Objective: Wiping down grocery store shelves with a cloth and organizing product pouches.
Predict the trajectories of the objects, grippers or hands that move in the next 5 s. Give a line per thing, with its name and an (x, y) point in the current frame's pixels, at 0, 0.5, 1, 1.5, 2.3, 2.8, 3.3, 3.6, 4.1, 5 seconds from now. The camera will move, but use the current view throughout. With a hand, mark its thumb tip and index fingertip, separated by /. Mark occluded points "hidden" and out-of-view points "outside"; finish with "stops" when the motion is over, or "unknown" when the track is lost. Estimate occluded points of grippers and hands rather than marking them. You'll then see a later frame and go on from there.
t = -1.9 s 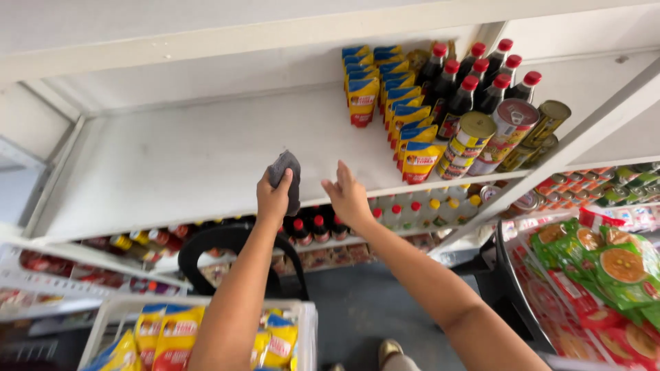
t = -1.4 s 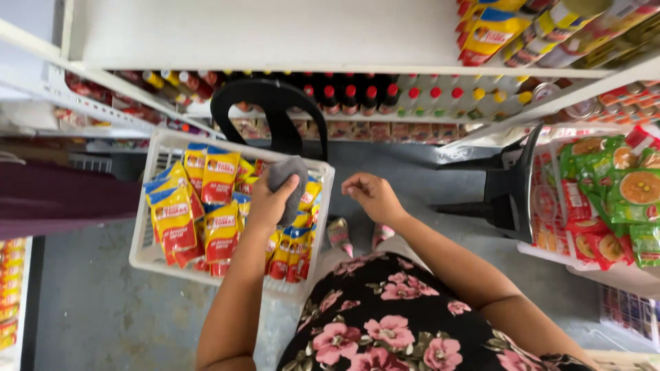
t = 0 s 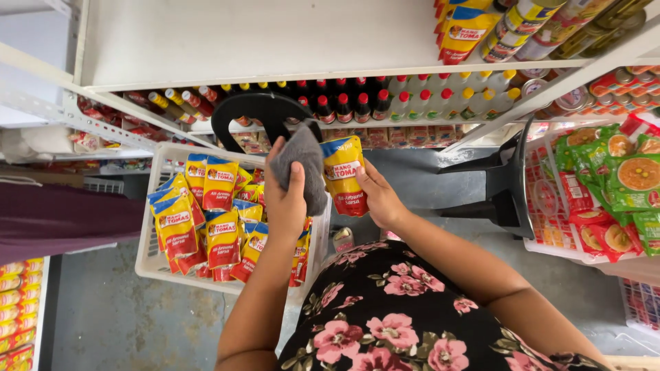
gray cloth: (302, 165) (373, 187) (371, 139) (365, 187) (361, 152) (372, 101) outside outside outside (284, 98)
yellow Mang Tomas sauce pouch: (345, 175) (371, 155) (407, 173) (421, 156) (396, 143) (414, 87) outside outside outside outside
left hand: (298, 164)/(283, 141) (371, 211)/(388, 188) (375, 165)/(374, 147) (375, 194)/(366, 184) (371, 130)/(373, 131) (384, 79)/(381, 79) outside outside outside (299, 87)/(287, 71)
right hand: (360, 168)/(347, 155) (424, 144)/(366, 142) (412, 149)/(394, 166) (449, 132)/(422, 128) (407, 131)/(391, 141) (400, 116)/(419, 89) (416, 92)/(419, 84) (415, 60)/(411, 55) (379, 55)/(384, 38) (371, 118)/(372, 113)

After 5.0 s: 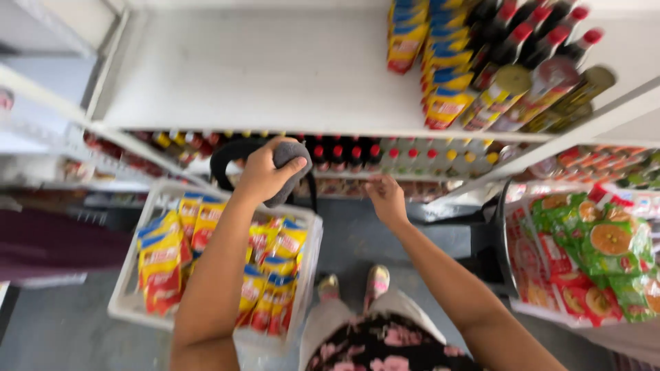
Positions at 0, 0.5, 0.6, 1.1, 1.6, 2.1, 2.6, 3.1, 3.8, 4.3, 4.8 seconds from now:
gray cloth: (289, 168) (281, 256) (292, 257) (280, 262) (310, 262) (334, 237) (291, 241) (354, 274) (318, 236) (342, 196) (374, 104)
yellow Mang Tomas sauce pouch: hidden hidden hidden hidden (321, 238) (341, 262) (366, 251) (357, 242) (346, 228) (374, 182) (400, 96)
left hand: (304, 161)/(294, 144) (294, 254)/(289, 245) (300, 260)/(291, 244) (282, 263)/(280, 254) (310, 250)/(307, 240) (331, 257)/(345, 233) (284, 258)/(287, 239) (338, 296)/(356, 280) (323, 225)/(332, 214) (348, 182)/(355, 173) (381, 90)/(388, 82)
right hand: (368, 187)/(370, 182) (318, 238)/(319, 233) (321, 240)/(319, 234) (341, 240)/(338, 236) (339, 241)/(318, 226) (349, 230)/(337, 229) (366, 216)/(350, 223) (362, 209)/(324, 217) (364, 199)/(353, 212) (362, 208)/(375, 188) (385, 190)/(405, 168)

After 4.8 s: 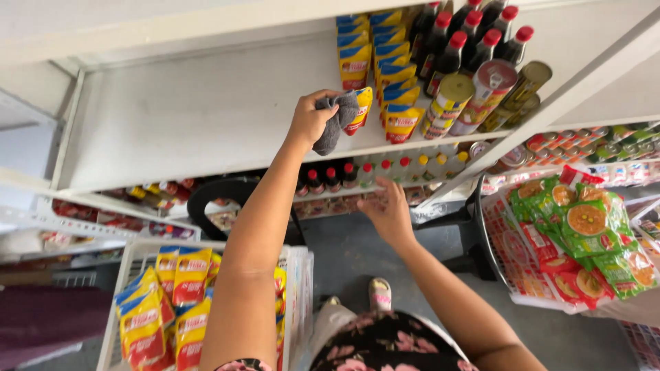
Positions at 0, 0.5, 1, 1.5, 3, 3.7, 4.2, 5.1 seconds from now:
gray cloth: (335, 121) (340, 70) (337, 60) (338, 59) (255, 291) (242, 302) (251, 260) (297, 260)
yellow Mang Tomas sauce pouch: (357, 110) (357, 66) (355, 58) (356, 59) (354, 76) stops
yellow Mang Tomas sauce pouch: hidden hidden hidden hidden hidden hidden (288, 260) (345, 224)
left hand: (339, 107)/(344, 98) (342, 54)/(344, 47) (340, 43)/(343, 37) (341, 43)/(343, 37) (261, 287)/(249, 273) (245, 289)/(243, 277) (246, 247)/(249, 235) (293, 272)/(295, 255)
right hand: (360, 200)/(377, 175) (383, 213)/(394, 186) (384, 209)/(394, 189) (384, 211)/(393, 192) (306, 251)/(309, 225) (299, 264)/(297, 234) (289, 255)/(276, 254) (353, 189)/(321, 204)

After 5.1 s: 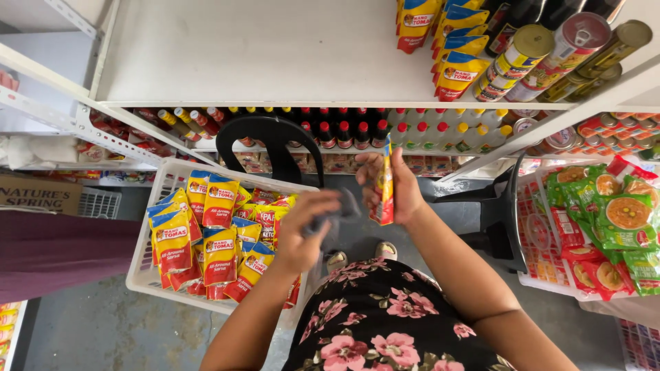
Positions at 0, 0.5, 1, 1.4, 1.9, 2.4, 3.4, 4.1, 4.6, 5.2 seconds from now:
gray cloth: (335, 211) (392, 206) (358, 178) (362, 181) (377, 180) (379, 116) (399, 43) (394, 41) (304, 121) (283, 250)
yellow Mang Tomas sauce pouch: (386, 183) (400, 171) (387, 173) (396, 178) (409, 159) (409, 95) (421, 25) (423, 24) (410, 48) (410, 48)
left hand: (328, 224)/(335, 206) (380, 226)/(400, 206) (366, 166)/(364, 139) (369, 156)/(372, 155) (392, 162)/(392, 147) (386, 93)/(383, 91) (405, 19)/(403, 17) (402, 21)/(397, 7) (315, 123)/(314, 108) (289, 242)/(281, 238)
right hand: (401, 147)/(363, 159) (401, 158)/(362, 155) (390, 164)/(382, 161) (405, 170)/(388, 172) (417, 156)/(404, 159) (444, 138)/(438, 115) (460, 139)/(441, 123) (455, 143)/(436, 125) (399, 180)/(389, 160) (353, 222)/(346, 206)

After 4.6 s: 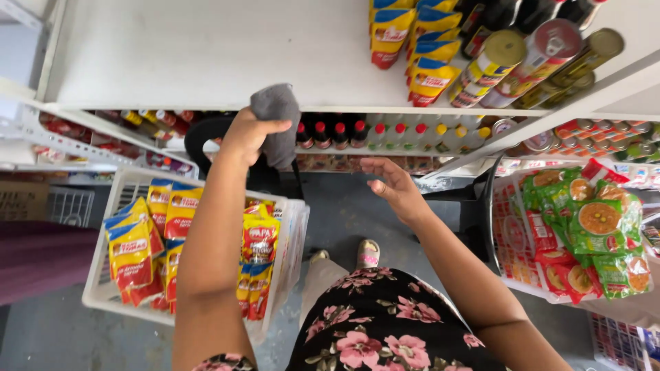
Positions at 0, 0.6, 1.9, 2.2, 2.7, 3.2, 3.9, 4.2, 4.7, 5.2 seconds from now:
gray cloth: (276, 122) (262, 250) (290, 218) (307, 145) (343, 185) (366, 170) (206, 226) (181, 226) (197, 224) (204, 247)
Papa banana ketchup pouch: hidden hidden (331, 211) (345, 174) (373, 142) (374, 195) (266, 237) stops
left hand: (287, 124)/(287, 108) (268, 243)/(260, 238) (295, 216)/(304, 198) (315, 166)/(306, 140) (330, 196)/(336, 178) (360, 190)/(367, 159) (219, 235)/(201, 232) (188, 235)/(172, 233) (198, 236)/(183, 226) (202, 244)/(195, 236)
right hand: (373, 185)/(365, 162) (327, 227)/(321, 209) (334, 213)/(320, 195) (361, 164)/(342, 161) (403, 126)/(376, 118) (391, 136)/(359, 148) (277, 200)/(277, 202) (274, 208)/(276, 203) (270, 217)/(266, 221) (267, 216)/(264, 221)

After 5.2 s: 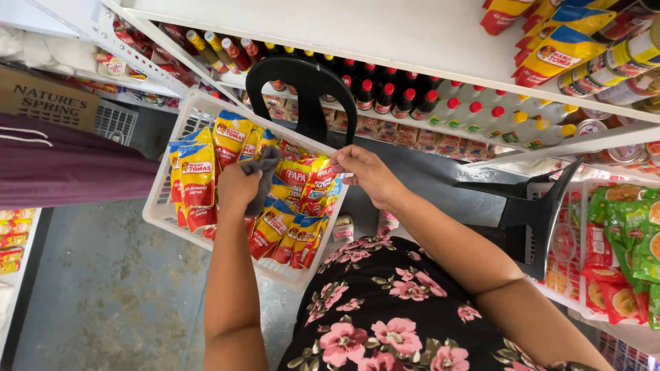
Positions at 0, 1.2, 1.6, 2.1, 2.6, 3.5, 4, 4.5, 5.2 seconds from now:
gray cloth: (262, 175) (443, 169) (443, 105) (416, 91) (455, 85) outside outside outside (405, 9)
yellow Mang Tomas sauce pouch: (254, 147) (446, 134) (444, 156) (456, 133) (467, 130) (516, 18) outside outside outside
left hand: (261, 172)/(254, 163) (415, 184)/(445, 162) (433, 122)/(431, 102) (444, 120)/(423, 99) (455, 103)/(454, 90) (498, 6)/outside outside outside (419, 11)/(406, 7)
right hand: (341, 154)/(335, 160) (506, 121)/(439, 114) (484, 113)/(431, 118) (497, 108)/(466, 112) (490, 108)/(464, 113) (492, 74)/(503, 62) (484, 34)/(479, 32) (490, 24)/(483, 23) (481, 60)/(466, 49)

